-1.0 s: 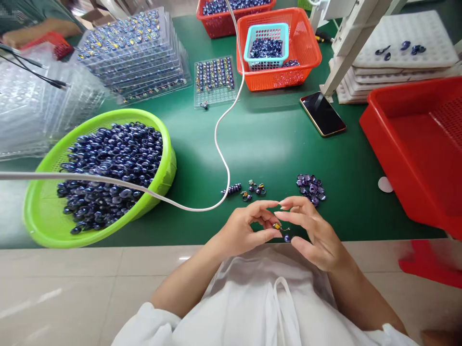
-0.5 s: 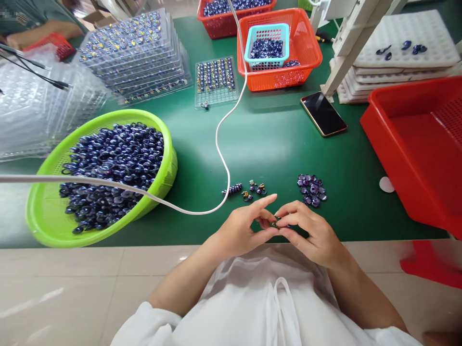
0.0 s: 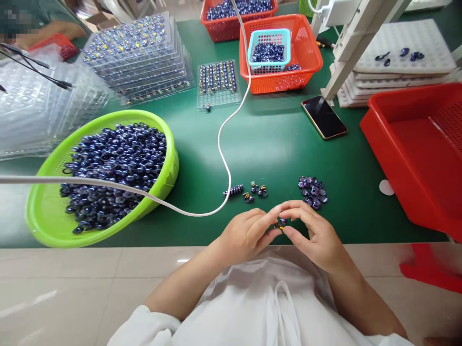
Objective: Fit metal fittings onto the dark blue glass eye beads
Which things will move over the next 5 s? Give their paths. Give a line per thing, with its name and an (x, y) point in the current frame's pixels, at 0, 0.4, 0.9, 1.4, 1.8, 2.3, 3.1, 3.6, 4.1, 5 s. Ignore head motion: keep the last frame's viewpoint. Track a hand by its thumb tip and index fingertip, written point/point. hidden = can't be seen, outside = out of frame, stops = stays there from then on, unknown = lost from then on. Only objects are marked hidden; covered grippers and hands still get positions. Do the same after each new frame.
blue bead with gold fitting and wire: (282, 224) (275, 229) (279, 227) (272, 232) (281, 219) (283, 216) (281, 219) (280, 219) stops
dark blue oval ring shell: (227, 193) (227, 193) (226, 196) (247, 203) (277, 204) (278, 213) (279, 218) (278, 218) (275, 212) (278, 213)
left hand: (279, 232)/(285, 207) (267, 231)/(272, 213) (223, 196)/(231, 193) (242, 202)/(248, 199) (276, 210)/(278, 202) (280, 219)/(282, 210) (279, 223)/(284, 216) (278, 222)/(284, 216) (277, 216)/(278, 210) (276, 216)/(282, 210)
right hand: (286, 227)/(281, 221) (282, 227)/(284, 235) (283, 225)/(284, 232) (278, 231)/(275, 234) (287, 223)/(284, 223) (291, 219)/(289, 221) (284, 217)/(286, 221) (282, 218)/(288, 224) (282, 215)/(283, 218) (285, 220)/(283, 221)

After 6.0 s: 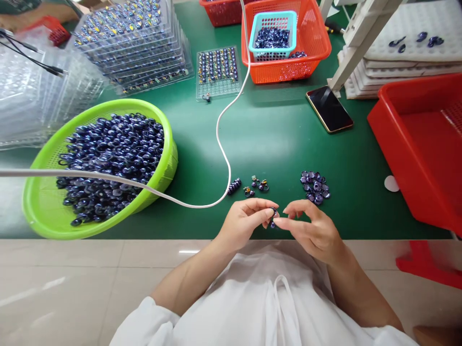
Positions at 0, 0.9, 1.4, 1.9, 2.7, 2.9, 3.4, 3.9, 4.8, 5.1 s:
blue bead with gold fitting and wire: (273, 222) (280, 220) (278, 221) (278, 222) (280, 221) (281, 221) (287, 225) (277, 211) (273, 209) (273, 210)
dark blue oval ring shell: (275, 213) (280, 213) (279, 213) (280, 215) (282, 215) (285, 215) (288, 218) (279, 206) stops
dark blue oval cap: hidden hidden hidden hidden hidden hidden hidden (307, 197) (282, 210) (280, 208)
left hand: (275, 211)/(277, 208) (278, 217)/(282, 210) (278, 216)/(284, 209) (274, 218)/(283, 213) (278, 216)/(283, 212) (278, 217)/(283, 212) (282, 221)/(288, 219) (277, 209)/(278, 205) (276, 207)/(275, 202) (275, 208)/(273, 202)
right hand: (291, 223)/(275, 223) (289, 220)/(284, 215) (288, 219)/(284, 218) (287, 218)/(284, 219) (288, 217)/(285, 217) (288, 216)/(285, 216) (298, 213)/(294, 214) (308, 205)/(303, 202) (285, 214)/(281, 211) (284, 213)/(279, 209)

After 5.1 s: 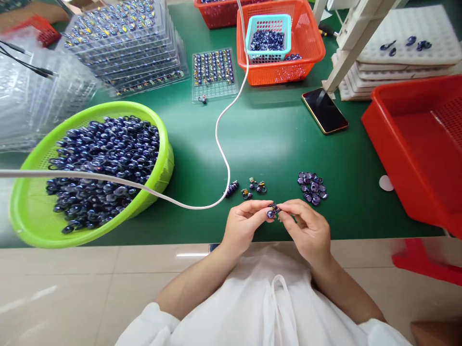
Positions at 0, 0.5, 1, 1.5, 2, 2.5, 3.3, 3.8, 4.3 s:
blue bead with gold fitting and wire: (271, 212) (272, 217) (276, 217) (279, 216) (276, 225) (277, 221) (279, 227) (277, 226) (262, 228)
dark blue oval ring shell: (274, 209) (274, 210) (275, 211) (276, 212) (276, 219) (278, 215) (284, 217) (278, 225) (262, 226)
dark blue oval cap: (278, 210) (276, 210) (277, 210) (278, 210) (275, 217) (276, 213) (285, 217) (278, 225) (263, 226)
left hand: (273, 210)/(272, 204) (273, 214)/(273, 207) (269, 214)/(275, 208) (275, 219)/(279, 211) (270, 220)/(276, 217) (271, 216)/(277, 211) (281, 219)/(278, 218) (288, 236)/(289, 219) (271, 240)/(269, 213)
right hand: (282, 215)/(278, 211) (280, 214)/(276, 212) (281, 213)/(277, 211) (280, 215)/(276, 210) (277, 219)/(271, 215) (281, 215)/(275, 211) (284, 221)/(278, 213) (281, 230)/(273, 226) (267, 232)/(256, 221)

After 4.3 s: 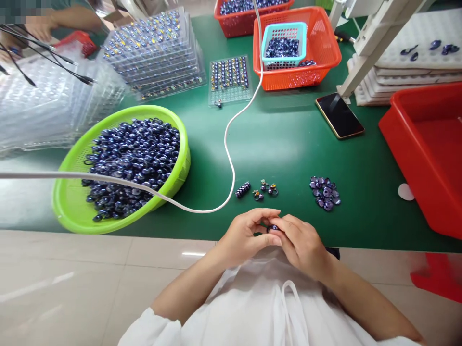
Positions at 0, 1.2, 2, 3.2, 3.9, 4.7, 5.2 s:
blue bead with gold fitting and wire: (273, 189) (290, 216) (294, 216) (291, 223) (285, 222) (291, 218) (287, 222)
dark blue oval ring shell: (238, 195) (238, 195) (238, 195) (238, 193) (250, 208) (286, 216) (286, 220)
left hand: (283, 241)/(280, 214) (266, 224)/(267, 206) (291, 222)/(286, 217) (252, 205)/(247, 198) (253, 211)/(255, 201) (286, 222)/(290, 212) (285, 226)/(295, 219)
right hand: (278, 233)/(268, 222) (295, 215)/(296, 224) (299, 216)/(297, 218) (296, 224)/(294, 229) (290, 223)/(290, 228) (297, 219)/(297, 224) (290, 221)/(291, 225)

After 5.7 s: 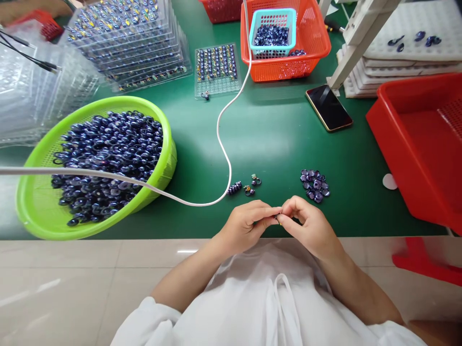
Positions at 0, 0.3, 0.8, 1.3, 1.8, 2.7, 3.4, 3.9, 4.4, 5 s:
dark blue oval ring shell: (277, 214) (273, 206) (273, 206) (279, 209) (281, 211) stops
left hand: (276, 220)/(288, 212) (276, 211)/(278, 203) (275, 209)/(274, 206) (278, 212)/(278, 209) (281, 214)/(280, 210) (282, 215)/(287, 206) (281, 211)/(282, 210) (285, 213)/(285, 211) (282, 215)/(286, 209) (278, 214)/(287, 207)
right hand: (280, 215)/(285, 219) (280, 209)/(282, 212) (276, 226)/(278, 214) (292, 215)/(281, 211) (283, 222)/(281, 219) (288, 210)/(290, 215) (294, 223)/(278, 225) (292, 219)/(285, 215) (291, 217)/(284, 211) (289, 213)/(284, 212)

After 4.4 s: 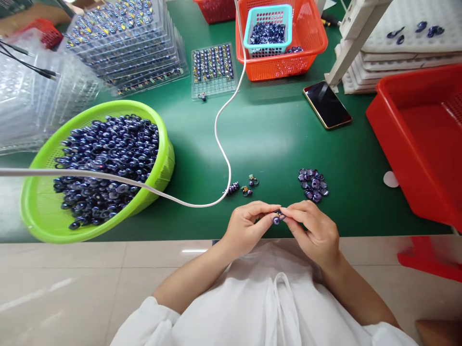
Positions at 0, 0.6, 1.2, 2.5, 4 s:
blue bead with gold fitting and wire: (277, 219) (278, 218) (281, 221) (273, 205) (276, 220)
dark blue oval ring shell: (279, 212) (279, 212) (282, 215) (275, 202) (276, 213)
left hand: (278, 216)/(283, 209) (274, 215)/(283, 208) (274, 220)/(286, 214) (275, 204)/(275, 197) (273, 216)/(280, 211)
right hand: (288, 218)/(279, 212) (286, 214)/(281, 213) (283, 215)/(282, 218) (284, 208)/(281, 204) (275, 212)/(269, 205)

